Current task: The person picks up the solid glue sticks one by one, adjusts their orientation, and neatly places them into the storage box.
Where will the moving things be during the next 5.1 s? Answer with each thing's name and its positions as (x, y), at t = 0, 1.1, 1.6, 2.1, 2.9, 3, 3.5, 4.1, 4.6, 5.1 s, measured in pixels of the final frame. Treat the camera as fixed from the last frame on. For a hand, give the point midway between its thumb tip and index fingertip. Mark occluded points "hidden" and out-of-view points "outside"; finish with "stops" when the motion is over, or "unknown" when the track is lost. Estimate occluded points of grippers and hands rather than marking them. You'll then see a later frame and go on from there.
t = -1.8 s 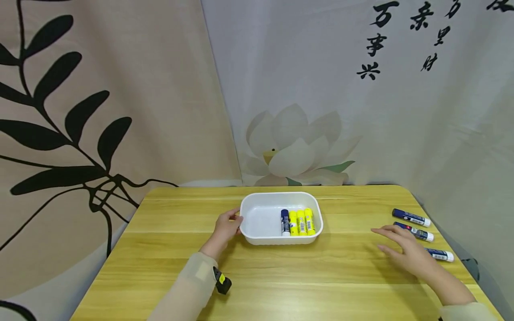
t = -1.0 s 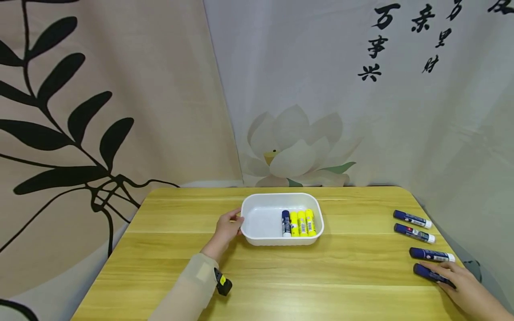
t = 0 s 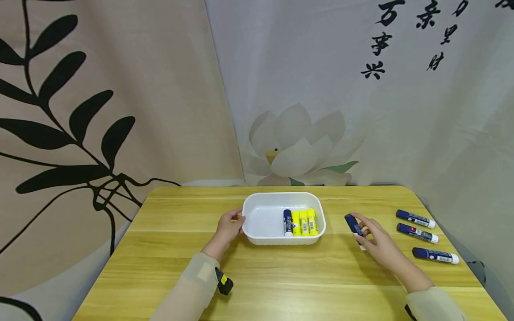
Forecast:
blue glue stick with white base: (357, 232) (291, 215) (278, 219) (278, 222) stops
blue glue stick with white base: (435, 255) (435, 255) (435, 255) (435, 255) (435, 255) (435, 255) (435, 255) (433, 256) (432, 256) (413, 246)
right hand: (348, 224) (286, 206) (271, 213) (270, 220) (300, 211) (311, 212) (365, 230) (409, 253) (414, 252) (397, 239)

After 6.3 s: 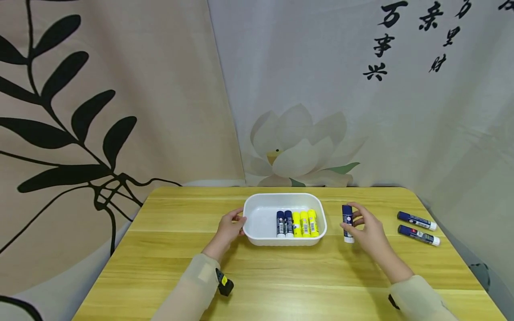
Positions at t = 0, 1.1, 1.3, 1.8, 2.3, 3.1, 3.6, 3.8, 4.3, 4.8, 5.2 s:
blue glue stick with white base: (348, 224) (284, 217) (277, 219) (272, 220) (272, 223) stops
right hand: (339, 213) (276, 208) (268, 210) (264, 211) (264, 218) (286, 210) (335, 208) (354, 214) (392, 222) (402, 230) (397, 226)

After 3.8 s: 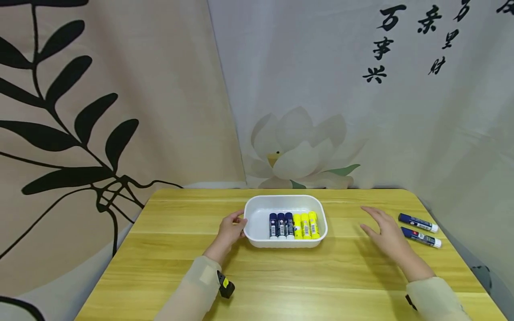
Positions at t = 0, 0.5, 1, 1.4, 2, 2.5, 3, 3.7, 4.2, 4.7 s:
blue glue stick with red logo: (420, 237) (420, 237) (418, 236) (413, 234) (380, 222) (353, 220) (331, 212) (283, 217) (265, 222) (264, 225)
right hand: (355, 216) (393, 224) (403, 232) (398, 228) (365, 214) (343, 208) (329, 202) (279, 207) (258, 215) (257, 219)

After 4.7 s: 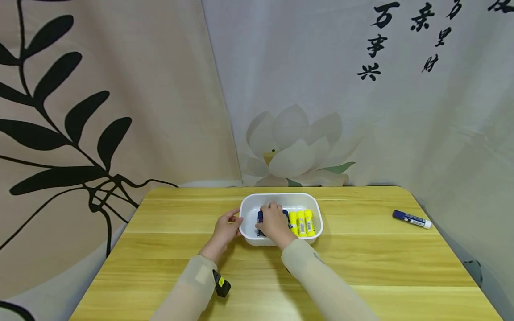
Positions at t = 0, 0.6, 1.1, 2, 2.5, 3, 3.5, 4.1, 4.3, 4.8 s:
blue glue stick with white base: (412, 219) (412, 219) (412, 219) (412, 219) (407, 219) (407, 220) (396, 211) (373, 206) (364, 206) (339, 214)
right hand: (253, 217) (254, 217) (272, 209) (369, 206) (392, 213) (399, 214) (385, 203) (365, 197) (358, 197) (336, 204)

